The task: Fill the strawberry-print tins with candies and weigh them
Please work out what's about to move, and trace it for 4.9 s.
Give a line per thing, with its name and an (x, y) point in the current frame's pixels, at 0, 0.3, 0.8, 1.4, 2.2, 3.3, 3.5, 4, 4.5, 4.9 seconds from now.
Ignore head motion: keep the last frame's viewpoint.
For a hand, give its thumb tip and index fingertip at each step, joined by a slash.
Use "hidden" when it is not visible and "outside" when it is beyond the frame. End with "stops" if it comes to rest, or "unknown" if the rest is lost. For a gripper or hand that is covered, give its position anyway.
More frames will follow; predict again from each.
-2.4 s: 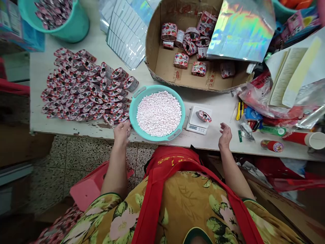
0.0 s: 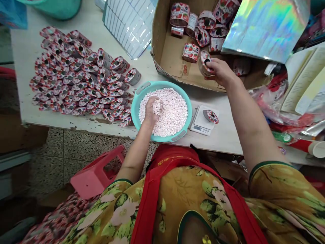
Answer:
strawberry-print candy tin: (211, 117) (211, 117) (211, 117) (211, 117) (211, 117) (219, 112) (208, 96) (128, 93) stops
strawberry-print candy tin: (205, 64) (194, 93) (167, 113) (167, 112) (169, 113) (241, 115) (224, 107) (212, 106) stops
strawberry-print candy tin: (191, 52) (191, 52) (191, 52) (191, 52) (191, 52) (191, 52) (191, 52) (191, 52) (182, 48) (198, 103)
left hand: (155, 98)/(156, 101) (155, 94)/(158, 99) (156, 93)/(158, 104) (150, 86)/(157, 99) (154, 90)/(164, 101) (218, 111)/(215, 112) (204, 100)/(200, 101) (130, 95)/(129, 100) (159, 102)/(160, 98) (175, 107)/(172, 107)
right hand: (212, 59)/(206, 65) (193, 98)/(193, 89) (162, 119)/(162, 111) (165, 116)/(165, 111) (165, 116)/(163, 108) (234, 115)/(241, 107) (218, 109)/(225, 103) unknown

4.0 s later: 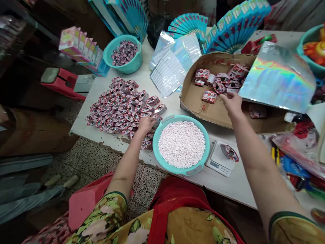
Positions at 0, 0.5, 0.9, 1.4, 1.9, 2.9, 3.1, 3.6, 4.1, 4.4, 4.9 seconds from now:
strawberry-print candy tin: (209, 97) (207, 99) (214, 146) (185, 149) (184, 146) (184, 145) (185, 145) (188, 146) (195, 154) (195, 152) (195, 150)
left hand: (156, 121)/(153, 124) (177, 134)/(179, 130) (190, 142)/(186, 141) (179, 133)/(180, 136) (178, 126)/(179, 135) (181, 126)/(181, 132) (180, 126)/(181, 131) (190, 131)/(188, 135) (187, 143)/(187, 141) (185, 136)/(182, 137) (194, 149)/(192, 151)

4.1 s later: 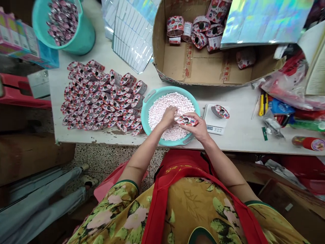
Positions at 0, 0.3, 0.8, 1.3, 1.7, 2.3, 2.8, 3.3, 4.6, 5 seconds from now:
strawberry-print candy tin: (220, 111) (220, 111) (220, 111) (220, 111) (220, 111) (220, 111) (220, 111) (227, 117) (146, 77) (146, 77)
strawberry-print candy tin: (186, 121) (185, 119) (186, 117) (184, 115) (207, 125) (254, 136) (253, 135) (245, 131) (220, 111) (220, 111)
strawberry-print candy tin: (199, 39) (199, 39) (199, 39) (199, 39) (199, 39) (199, 39) (199, 39) (199, 39) (202, 64) (227, 86)
left hand: (178, 114)/(177, 111) (173, 107)/(171, 109) (184, 116)/(183, 119) (188, 113)/(185, 114) (193, 110)/(191, 110) (219, 113)/(224, 115) (186, 107)/(186, 107) (224, 118)/(226, 115) (190, 107)/(186, 101) (181, 111)/(179, 112)
right hand: (180, 126)/(183, 116) (180, 123)/(183, 114) (181, 120)/(181, 113) (179, 118)/(180, 112) (203, 128)/(207, 119) (246, 135)/(253, 131) (245, 134)/(252, 130) (237, 130)/(244, 126) (205, 55)/(208, 63) (227, 83)/(228, 77)

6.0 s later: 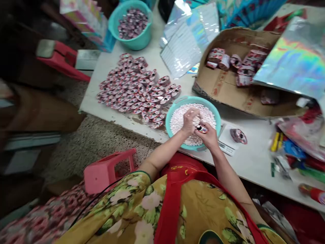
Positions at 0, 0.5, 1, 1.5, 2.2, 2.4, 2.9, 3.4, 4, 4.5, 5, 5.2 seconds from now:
strawberry-print candy tin: (238, 136) (238, 136) (238, 136) (238, 136) (238, 136) (238, 136) (238, 136) (247, 120) (164, 96) (165, 94) hidden hidden
strawberry-print candy tin: (202, 128) (197, 121) (193, 117) (197, 116) (203, 115) (205, 115) (201, 117) (249, 147) (237, 124) stops
strawberry-print candy tin: (236, 62) (236, 62) (236, 62) (236, 62) (236, 62) (236, 62) (236, 62) (236, 62) (236, 62) (231, 45) (242, 58) (250, 94)
left hand: (200, 109)/(197, 114) (192, 100)/(190, 107) unknown
right hand: (196, 130)/(199, 124) (189, 123)/(194, 117) (183, 121)/(190, 114) unknown

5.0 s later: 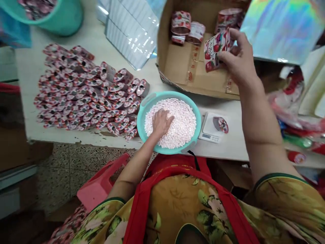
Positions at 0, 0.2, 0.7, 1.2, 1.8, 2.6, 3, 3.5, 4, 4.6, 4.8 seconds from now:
strawberry-print candy tin: (217, 49) (232, 99) (187, 137) (172, 135) (179, 126) (179, 130) (195, 144) (238, 163) (240, 162) (237, 162) (236, 158)
left hand: (173, 118)/(170, 113) (179, 121)/(175, 120) (167, 115)/(165, 116) (169, 112)/(168, 118) (175, 105)/(173, 112) (190, 117)/(182, 118) (171, 104)/(168, 108) (225, 133)/(223, 132) (232, 120)/(222, 120) (221, 136)/(222, 133) (220, 133)/(221, 132)
right hand: (220, 57)/(227, 38) (235, 99)/(239, 87) (179, 139)/(183, 129) (170, 133)/(171, 127) (174, 129)/(175, 120) (172, 130)/(174, 123) (185, 146)/(190, 136) (229, 161)/(235, 156) (231, 159)/(238, 156) (230, 159)/(237, 157) (229, 155)/(235, 153)

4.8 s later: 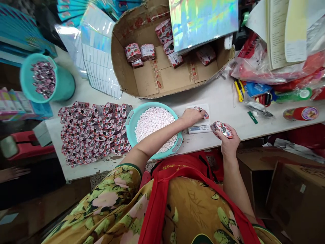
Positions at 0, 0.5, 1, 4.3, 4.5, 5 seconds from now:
strawberry-print candy tin: (203, 113) (203, 114) (189, 103) hidden hidden hidden
strawberry-print candy tin: (222, 129) (220, 128) (208, 117) hidden hidden hidden
cluster of strawberry-print tins: (92, 132) (92, 132) (92, 132) (59, 130) (59, 128) (36, 130)
left hand: (199, 116)/(201, 114) (199, 113)/(202, 112) (186, 106)/(185, 104) (119, 124)/(116, 117) (118, 123)/(114, 116) (113, 125)/(119, 122)
right hand: (215, 131)/(223, 124) (214, 129)/(221, 123) (203, 117)/(213, 112) (108, 114)/(92, 93) (103, 112)/(88, 92) (97, 123)/(90, 106)

